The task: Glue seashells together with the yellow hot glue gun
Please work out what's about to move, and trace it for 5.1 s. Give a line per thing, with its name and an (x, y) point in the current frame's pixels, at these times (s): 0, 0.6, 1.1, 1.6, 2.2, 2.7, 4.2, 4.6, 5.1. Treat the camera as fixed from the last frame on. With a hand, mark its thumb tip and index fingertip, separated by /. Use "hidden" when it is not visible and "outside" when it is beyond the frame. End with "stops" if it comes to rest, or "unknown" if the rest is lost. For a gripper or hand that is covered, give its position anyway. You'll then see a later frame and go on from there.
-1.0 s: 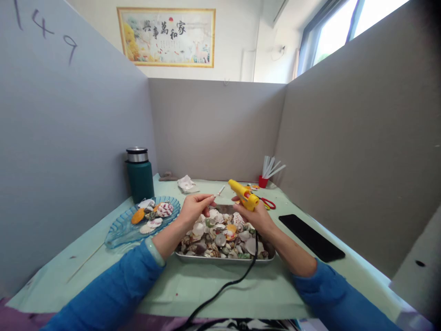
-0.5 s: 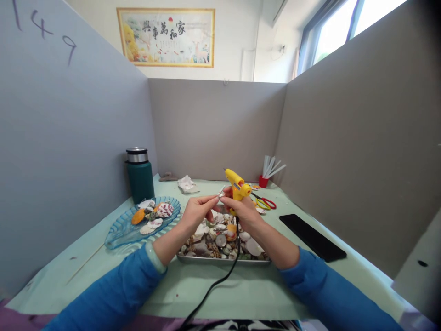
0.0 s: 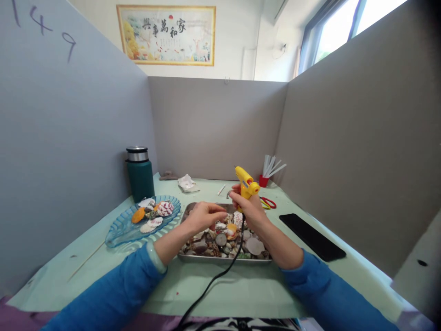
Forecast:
yellow hot glue gun: (247, 183) (248, 186) (244, 188) (239, 191) (238, 192) (224, 208) (220, 224) stops
small grayish seashell: (229, 194) (232, 198) (230, 204) (225, 205) (224, 206) (208, 191) (223, 202) (223, 203) hidden
small white seashell: hidden (222, 225) (222, 207) (221, 207) (221, 207) (206, 189) (221, 202) (222, 207) (220, 208)
left hand: (228, 215)/(227, 214) (228, 221)/(225, 220) (224, 212)/(222, 204) (225, 212)/(223, 205) (226, 211)/(223, 205) (209, 192)/(203, 190) (223, 206)/(224, 200) (222, 203)/(225, 201) (223, 207)/(224, 203)
right hand: (232, 193)/(235, 188) (235, 197)/(235, 191) (232, 200)/(232, 193) (227, 204)/(228, 197) (226, 204)/(226, 198) (222, 221)/(224, 207) (224, 208)/(224, 200) (227, 205)/(228, 205) (227, 208)/(226, 210)

